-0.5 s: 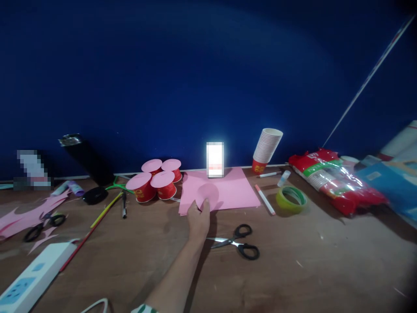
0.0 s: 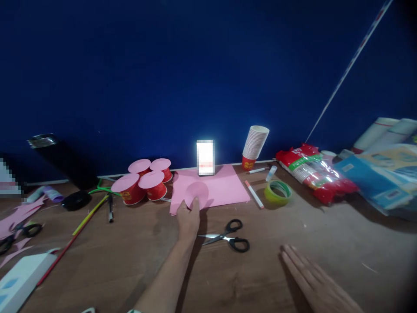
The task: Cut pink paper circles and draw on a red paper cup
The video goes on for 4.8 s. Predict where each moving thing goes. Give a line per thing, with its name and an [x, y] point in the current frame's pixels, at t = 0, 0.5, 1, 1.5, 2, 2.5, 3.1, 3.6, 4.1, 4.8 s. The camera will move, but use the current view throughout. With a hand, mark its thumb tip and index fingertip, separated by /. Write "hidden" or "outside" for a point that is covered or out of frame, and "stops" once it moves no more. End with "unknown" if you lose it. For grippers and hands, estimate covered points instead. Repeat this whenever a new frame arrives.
pink paper circle: [197, 195] [199, 194] [211, 199] [195, 201] [199, 203] [223, 206] [205, 203] [208, 205] stops
black-handled scissors: [227, 237] [227, 237] [227, 237] [228, 237] [244, 217] [247, 193] [233, 215] [228, 220] stops
left hand: [198, 197]/[197, 198] [200, 196]/[199, 196] [212, 200]/[209, 195] [195, 193]/[190, 196] [197, 194]/[194, 197] [220, 212]/[225, 209] [204, 196]/[199, 202] [206, 197]/[202, 205] stops

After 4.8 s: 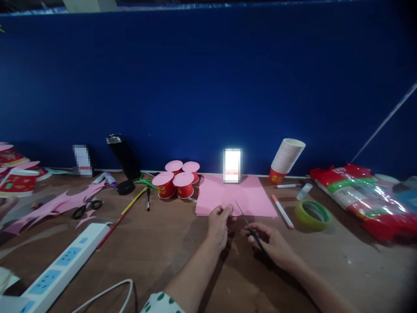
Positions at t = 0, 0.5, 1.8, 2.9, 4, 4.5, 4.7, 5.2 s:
pink paper circle: [234, 212] [234, 212] [213, 198] [212, 197] [226, 193] [233, 206] stops
black-handled scissors: [251, 230] [252, 230] [269, 219] [266, 221] [254, 231] stops
left hand: [234, 204]/[228, 212] [234, 204]/[228, 212] [217, 203]/[211, 193] [209, 207]/[202, 191] [222, 199]/[216, 198] [231, 205]/[225, 204] stops
right hand: [247, 236]/[244, 231] [247, 236]/[244, 230] [267, 217]/[262, 217] [264, 223]/[258, 220] [249, 236]/[246, 230] stops

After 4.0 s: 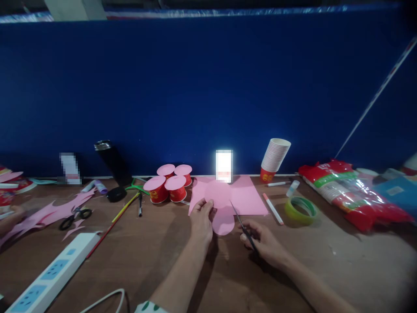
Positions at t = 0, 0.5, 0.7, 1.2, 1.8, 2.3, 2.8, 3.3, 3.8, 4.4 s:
pink paper circle: [218, 194] [224, 207] [224, 207] [224, 208] [224, 208] [224, 208] [221, 210] [222, 217] [224, 223] [243, 228]
pink paper circle: [223, 223] [223, 223] [223, 223] [223, 223] [223, 223] [223, 223] [223, 223] [223, 223] [227, 228] [244, 231]
black-handled scissors: [245, 230] [244, 228] [244, 229] [243, 228] [243, 228] [242, 227] [253, 218] [251, 215] stops
left hand: [213, 200]/[208, 199] [223, 206]/[217, 205] [223, 206]/[217, 206] [223, 206]/[217, 207] [222, 207]/[216, 207] [222, 207]/[216, 207] [214, 202]/[211, 200] [221, 219]/[216, 213] [217, 219]/[219, 214] [242, 226]/[237, 211]
right hand: [240, 235]/[237, 230] [239, 234]/[236, 230] [239, 233]/[236, 230] [239, 235]/[236, 230] [238, 234]/[237, 231] [238, 232]/[238, 232] [253, 228]/[252, 221] [257, 223]/[254, 214] [255, 221]/[252, 214] [248, 221]/[244, 210]

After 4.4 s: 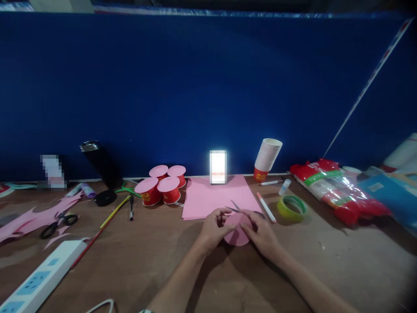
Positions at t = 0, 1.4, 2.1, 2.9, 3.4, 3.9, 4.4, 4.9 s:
pink paper circle: [237, 228] [248, 196] stops
pink paper circle: [237, 231] [248, 197] stops
red paper cup: hidden hidden [268, 148] [258, 141] [225, 207] [212, 206] [207, 208] [214, 209]
left hand: [236, 226]/[231, 212] [233, 217]/[230, 216] [231, 217]/[229, 216] [231, 216]/[230, 214] [222, 212]/[229, 208] [210, 204]/[216, 204] [200, 201]/[209, 201] [207, 203]/[217, 203]
right hand: [242, 221]/[238, 210] [253, 185]/[252, 178] [270, 148]/[270, 150] [265, 154]/[260, 156] [229, 232]/[219, 221] [231, 237]/[220, 227] [244, 222]/[241, 220] [239, 226]/[241, 230]

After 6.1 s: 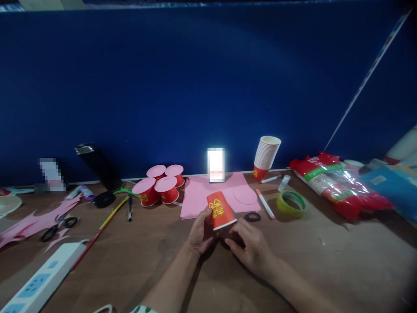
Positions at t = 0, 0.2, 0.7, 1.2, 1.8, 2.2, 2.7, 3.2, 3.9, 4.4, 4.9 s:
red paper cup: [221, 210] [220, 213] [217, 210] [213, 207] [214, 206] [220, 213] [234, 237] [219, 213] [216, 209] stops
white marker with orange cap: [266, 204] [266, 204] [266, 204] [266, 204] [262, 199] [261, 195] [252, 207] [266, 205] [264, 202] [262, 201] [263, 196]
left hand: [213, 209]/[221, 205] [216, 210]/[225, 207] [213, 209]/[217, 205] [208, 204]/[217, 200] [209, 205]/[216, 201] [215, 209]/[226, 207] [229, 232]/[243, 229] [214, 209]/[230, 209] [210, 205]/[221, 202] stops
right hand: [231, 239]/[230, 238] [228, 243]/[229, 242] [228, 245]/[227, 243] [231, 240]/[230, 237] [262, 204]/[259, 195] [259, 203]/[256, 196] [250, 206]/[249, 208] [262, 196]/[258, 199] [262, 205]/[262, 200] [260, 203]/[263, 203] [260, 202]/[260, 198]

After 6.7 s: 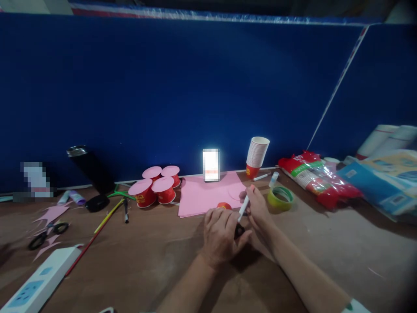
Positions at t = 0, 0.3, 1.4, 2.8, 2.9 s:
red paper cup: [223, 208] [216, 211] [200, 209] stops
white marker with orange cap: [244, 205] [243, 211] [241, 220] [228, 204] [231, 209]
left hand: [247, 230]/[241, 216] [241, 222]/[236, 223] [243, 225]/[244, 240] [226, 212]/[228, 211] [222, 208]/[221, 204]
right hand: [246, 186]/[245, 193] [246, 193]/[242, 204] [236, 194]/[234, 202] [233, 219]/[221, 209] [236, 214]/[226, 205]

